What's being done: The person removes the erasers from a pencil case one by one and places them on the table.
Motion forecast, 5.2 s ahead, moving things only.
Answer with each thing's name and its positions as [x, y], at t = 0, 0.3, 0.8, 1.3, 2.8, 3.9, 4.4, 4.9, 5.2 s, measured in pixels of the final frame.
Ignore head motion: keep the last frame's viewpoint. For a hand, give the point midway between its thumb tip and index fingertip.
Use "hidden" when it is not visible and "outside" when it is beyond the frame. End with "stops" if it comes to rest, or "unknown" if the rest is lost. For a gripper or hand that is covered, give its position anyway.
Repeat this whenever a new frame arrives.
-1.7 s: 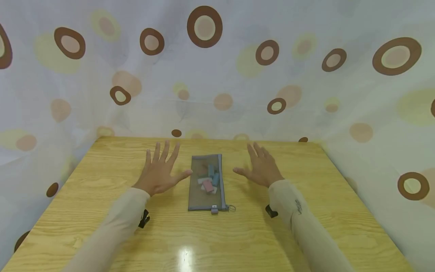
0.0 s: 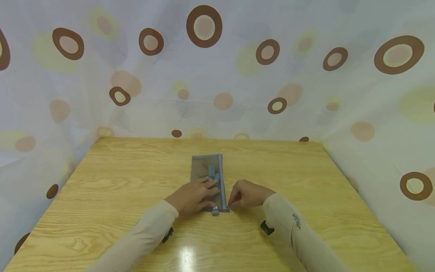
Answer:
right hand: [235, 204] [234, 203] [234, 199] [233, 199] [232, 195] [234, 192] [233, 190] stops

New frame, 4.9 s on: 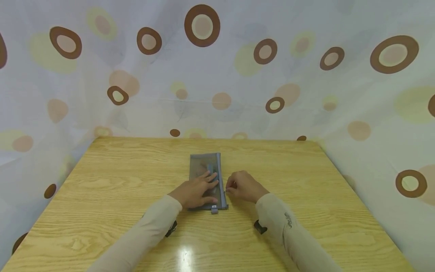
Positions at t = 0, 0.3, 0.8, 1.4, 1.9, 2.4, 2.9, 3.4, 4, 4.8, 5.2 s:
left hand: [223, 189] [223, 189] [223, 188] [224, 184] [224, 186] [224, 182] [224, 182] [225, 181] stops
right hand: [231, 187] [232, 187] [232, 186] [231, 184] [232, 182] [231, 181] [231, 180] [230, 179] [230, 177] stops

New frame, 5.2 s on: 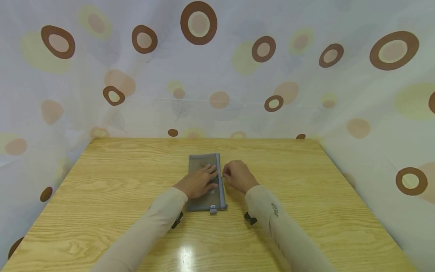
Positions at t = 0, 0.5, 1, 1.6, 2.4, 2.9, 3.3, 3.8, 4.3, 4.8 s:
right hand: [228, 174] [229, 173] [228, 172] [227, 169] [228, 167] [227, 165] [228, 164] [227, 163] stops

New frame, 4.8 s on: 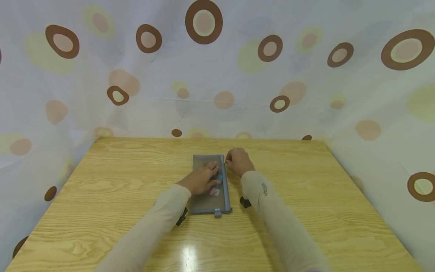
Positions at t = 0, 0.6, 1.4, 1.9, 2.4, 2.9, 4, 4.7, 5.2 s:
right hand: [231, 161] [229, 161] [230, 158] [230, 157] [230, 156] [233, 159] [242, 156] [240, 163] [231, 174]

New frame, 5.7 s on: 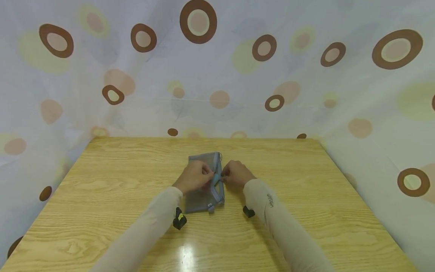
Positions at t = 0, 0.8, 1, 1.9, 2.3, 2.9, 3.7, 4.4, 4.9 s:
left hand: [218, 174] [213, 169] [211, 167] [191, 176] [195, 176] [194, 179] stops

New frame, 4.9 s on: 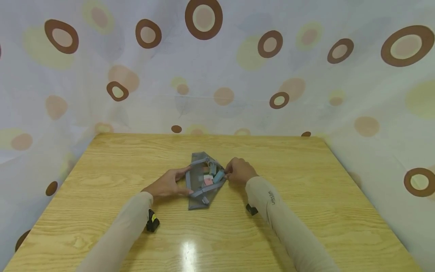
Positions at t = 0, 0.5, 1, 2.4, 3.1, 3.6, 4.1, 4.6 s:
light blue eraser: [219, 176] [219, 176] [219, 176] [218, 177] [222, 171] [231, 163] [242, 159] [251, 160]
right hand: [229, 174] [232, 167] [227, 168] [227, 174] [232, 167] [239, 161] [251, 158] [258, 160]

